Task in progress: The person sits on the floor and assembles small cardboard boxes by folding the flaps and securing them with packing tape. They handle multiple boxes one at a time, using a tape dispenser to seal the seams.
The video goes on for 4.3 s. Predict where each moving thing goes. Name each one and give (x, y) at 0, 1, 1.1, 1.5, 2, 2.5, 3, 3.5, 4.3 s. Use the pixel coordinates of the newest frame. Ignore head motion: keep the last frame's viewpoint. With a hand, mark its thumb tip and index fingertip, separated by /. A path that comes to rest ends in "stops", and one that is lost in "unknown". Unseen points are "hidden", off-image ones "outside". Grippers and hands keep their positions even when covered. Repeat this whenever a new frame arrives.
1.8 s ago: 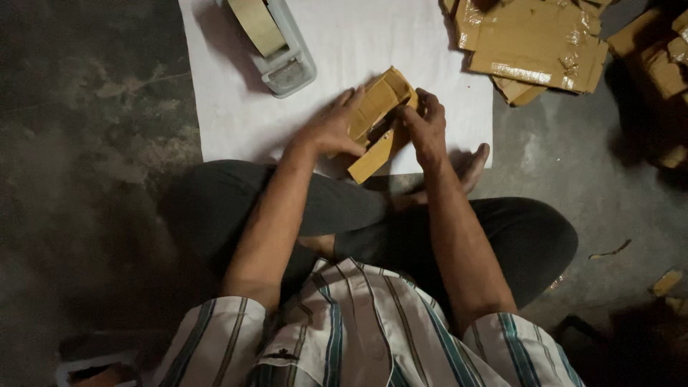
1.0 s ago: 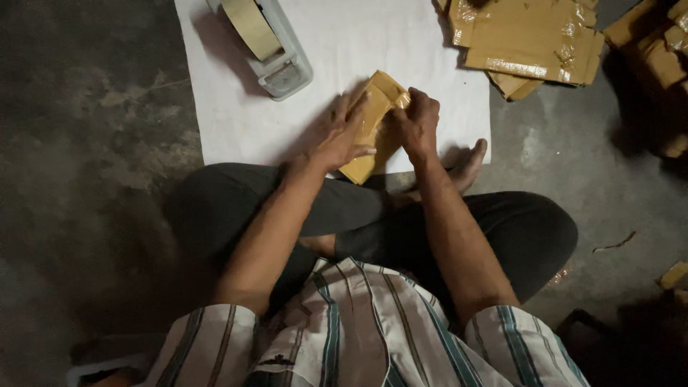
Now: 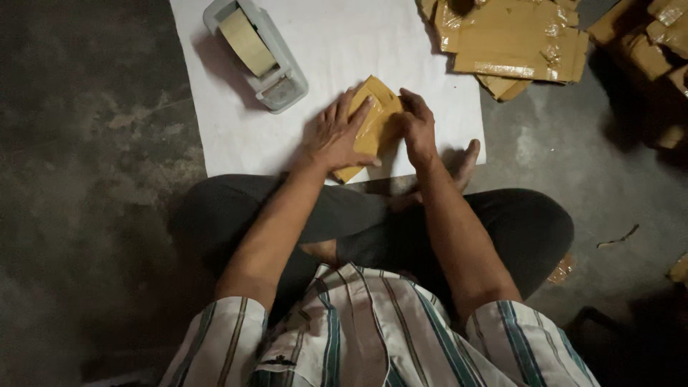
left hand: (373, 166)/(367, 100) (354, 141)/(369, 108) (359, 141)/(374, 107) (358, 146)/(375, 109) (323, 117)/(317, 129) (328, 122)/(324, 130) (333, 132)/(328, 136) (343, 135)/(340, 126) (341, 135)/(334, 125)
right hand: (401, 115)/(399, 94) (409, 122)/(397, 101) (409, 122)/(396, 102) (391, 114)/(402, 97) (411, 105)/(418, 98) (407, 111)/(412, 105) (410, 106)/(410, 109) (410, 109)/(415, 114) (411, 111)/(415, 114)

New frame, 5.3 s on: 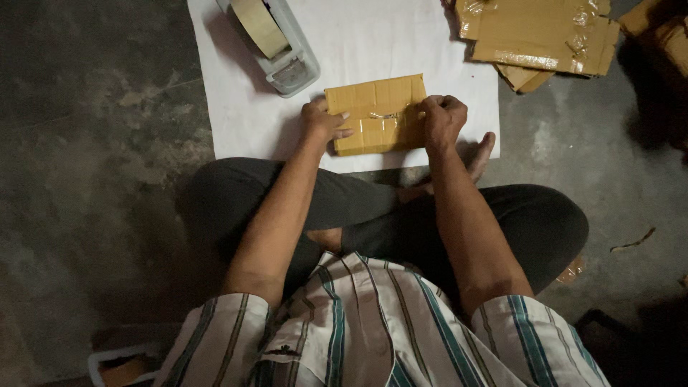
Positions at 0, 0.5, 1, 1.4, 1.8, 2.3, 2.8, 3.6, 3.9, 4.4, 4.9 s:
small brown cardboard box: (377, 115) (374, 105) (373, 106) (374, 96) (346, 95) (352, 94) (361, 90) (385, 98) (374, 89) (382, 96) (380, 100)
strip of clear packing tape: hidden hidden hidden hidden hidden (295, 64) (306, 78) (340, 94) (379, 79) (386, 88) (375, 90)
left hand: (345, 116)/(341, 107) (343, 108)/(339, 99) (343, 108)/(339, 96) (334, 97)/(331, 85) (314, 101)/(297, 80) (317, 91)/(294, 73) (327, 86)/(319, 81) (338, 92)/(330, 92) (345, 93)/(321, 87) (352, 97)/(342, 87) (351, 101)/(343, 89)
right hand: (427, 104)/(425, 106) (449, 92)/(439, 86) (414, 91)/(424, 84) (316, 72)/(328, 59) (286, 60)/(300, 64) (299, 55)/(310, 63) (305, 76)/(317, 80) (338, 89)/(350, 90) (380, 76)/(396, 55) (379, 90)/(393, 83) (382, 91)/(386, 83)

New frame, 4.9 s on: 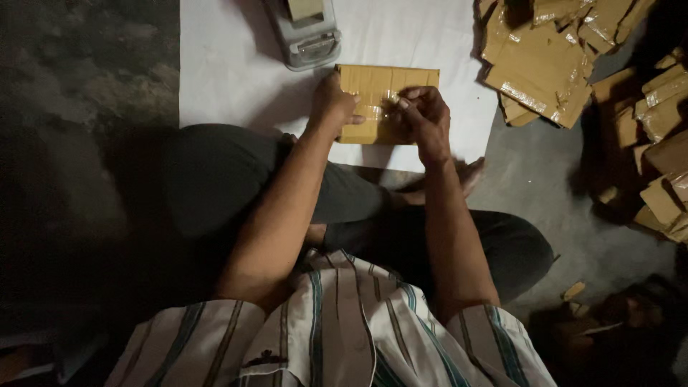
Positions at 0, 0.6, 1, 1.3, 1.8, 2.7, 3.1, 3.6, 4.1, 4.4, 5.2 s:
small brown cardboard box: (387, 105) (389, 111) (388, 110) (389, 113) (390, 113) (397, 114) (391, 115) (391, 115) (419, 106) (428, 89) (439, 87)
strip of clear packing tape: (397, 99) (396, 99) (391, 109) (390, 113) (391, 113) hidden hidden hidden hidden hidden hidden
left hand: (358, 97)/(351, 80) (361, 98)/(352, 79) (357, 96)/(349, 75) (360, 101)/(353, 83) (359, 101)/(351, 80) (363, 94)/(353, 82) (355, 68)/(342, 86) (363, 52)/(346, 65) (362, 66)/(370, 53) (381, 82)/(380, 27) (387, 61)/(388, 14)
right hand: (403, 102)/(410, 96) (410, 92)/(415, 91) (403, 103)/(409, 114) (400, 111)/(407, 136) (353, 140)/(398, 100) (436, 91)/(460, 92) (463, 90)/(436, 106) (449, 82)/(455, 73) (540, 110)/(483, 105) (496, 93)/(495, 68) (497, 86)/(507, 62)

